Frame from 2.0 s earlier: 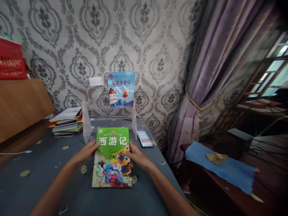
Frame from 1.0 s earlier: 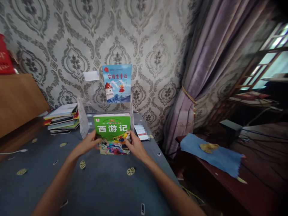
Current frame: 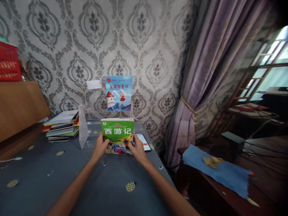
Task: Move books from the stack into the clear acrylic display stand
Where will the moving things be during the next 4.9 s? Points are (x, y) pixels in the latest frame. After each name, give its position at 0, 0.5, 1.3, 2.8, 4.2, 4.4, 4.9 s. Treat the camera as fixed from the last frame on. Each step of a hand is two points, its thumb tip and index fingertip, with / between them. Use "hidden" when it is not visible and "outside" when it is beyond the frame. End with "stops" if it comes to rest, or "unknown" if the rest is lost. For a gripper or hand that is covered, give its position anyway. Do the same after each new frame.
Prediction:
green Journey to the West book: (118, 137) (119, 133) (120, 121) (116, 101) (117, 105) stops
left hand: (109, 140)/(109, 134) (110, 137)/(109, 131) (109, 125)/(109, 121) (109, 107)/(108, 100) (110, 109)/(106, 109) stops
right hand: (127, 141)/(127, 136) (130, 137)/(130, 134) (130, 123)/(130, 120) (128, 103)/(129, 97) (131, 114)/(131, 107) stops

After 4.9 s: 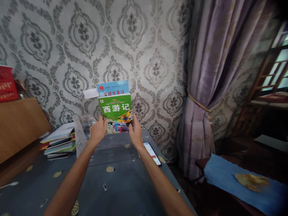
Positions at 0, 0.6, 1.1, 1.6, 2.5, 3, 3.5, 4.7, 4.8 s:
white booklet with grey stripe: (59, 131) (59, 131) (59, 131) (59, 131) (59, 131) (59, 131) (59, 131) (55, 138) (53, 141)
left hand: (106, 121)/(103, 121) (104, 119)/(102, 119) (104, 117)/(104, 118) (104, 116)/(103, 118) (121, 136)/(123, 136) unknown
right hand: (131, 125)/(132, 114) (130, 124)/(131, 113) (130, 123)/(131, 113) (130, 124)/(130, 114) (130, 119)/(127, 115) (94, 162)/(87, 161) (90, 203)/(81, 205) stops

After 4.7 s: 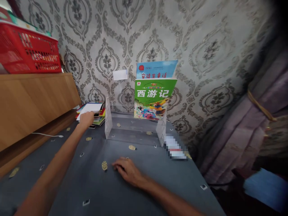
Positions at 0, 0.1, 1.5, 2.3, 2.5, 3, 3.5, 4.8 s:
white booklet with grey stripe: (90, 110) (89, 112) (119, 177) (149, 186) (149, 185) (143, 178) stops
left hand: (92, 114)/(92, 115) (91, 118)/(92, 117) (102, 163)/(106, 154) (133, 173)/(135, 164) (132, 173)/(135, 164) (132, 173)/(134, 163) (128, 168)/(132, 161) (121, 162)/(125, 153)
right hand: (117, 166)/(111, 166) (117, 166)/(110, 167) (103, 207)/(105, 185) (143, 194)/(135, 184) (135, 187)/(134, 171) (153, 195)/(155, 174) (142, 181)/(143, 165) (121, 197)/(114, 188)

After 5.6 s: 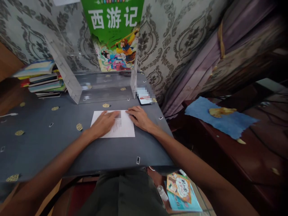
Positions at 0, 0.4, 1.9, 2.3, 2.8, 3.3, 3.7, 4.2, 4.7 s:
left hand: (113, 120)/(119, 114) (125, 138)/(135, 135) (103, 116)/(101, 111) (102, 116)/(105, 114) (101, 114)/(106, 107) (102, 113)/(106, 110) (109, 116)/(114, 111) (117, 136)/(129, 138) (109, 128)/(118, 124)
right hand: (129, 115)/(124, 112) (130, 115)/(124, 113) (128, 114)/(127, 106) (129, 117)/(125, 110) (106, 118)/(102, 110) (125, 112)/(120, 108) stops

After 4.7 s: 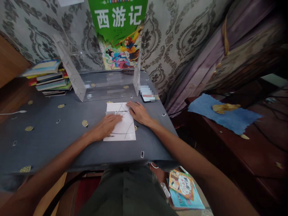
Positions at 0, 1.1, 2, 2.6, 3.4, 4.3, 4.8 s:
white booklet with grey stripe: (120, 121) (120, 121) (120, 121) (120, 120) (119, 96) (121, 94) (121, 94)
left hand: (114, 124)/(123, 121) (108, 113)/(112, 109) (106, 104)/(105, 101) (102, 101)/(100, 100) (108, 96)/(110, 93) (112, 106)/(113, 100) (113, 106)/(114, 100)
right hand: (130, 110)/(125, 105) (127, 157)/(122, 141) (121, 116)/(119, 109) (121, 116)/(120, 109) (136, 100)/(133, 98) (136, 103)/(133, 105) (136, 103)/(133, 105)

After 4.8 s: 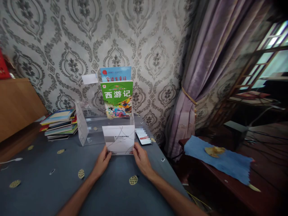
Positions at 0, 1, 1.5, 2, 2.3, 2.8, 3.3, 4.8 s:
white booklet with grey stripe: (119, 140) (115, 133) (117, 131) (119, 122) (117, 107) (118, 99) (119, 98) (118, 103)
left hand: (112, 151)/(112, 143) (107, 137)/(107, 139) (106, 130)/(109, 128) (107, 118)/(110, 115) (106, 107)/(108, 106) (107, 102)/(106, 107) (108, 105)/(108, 106) (105, 106)/(105, 107)
right hand: (132, 148)/(130, 150) (128, 136)/(125, 136) (129, 128)/(126, 123) (129, 117)/(127, 112) (129, 105)/(126, 102) (130, 101)/(128, 103) (130, 100)/(130, 101) (129, 107)/(128, 109)

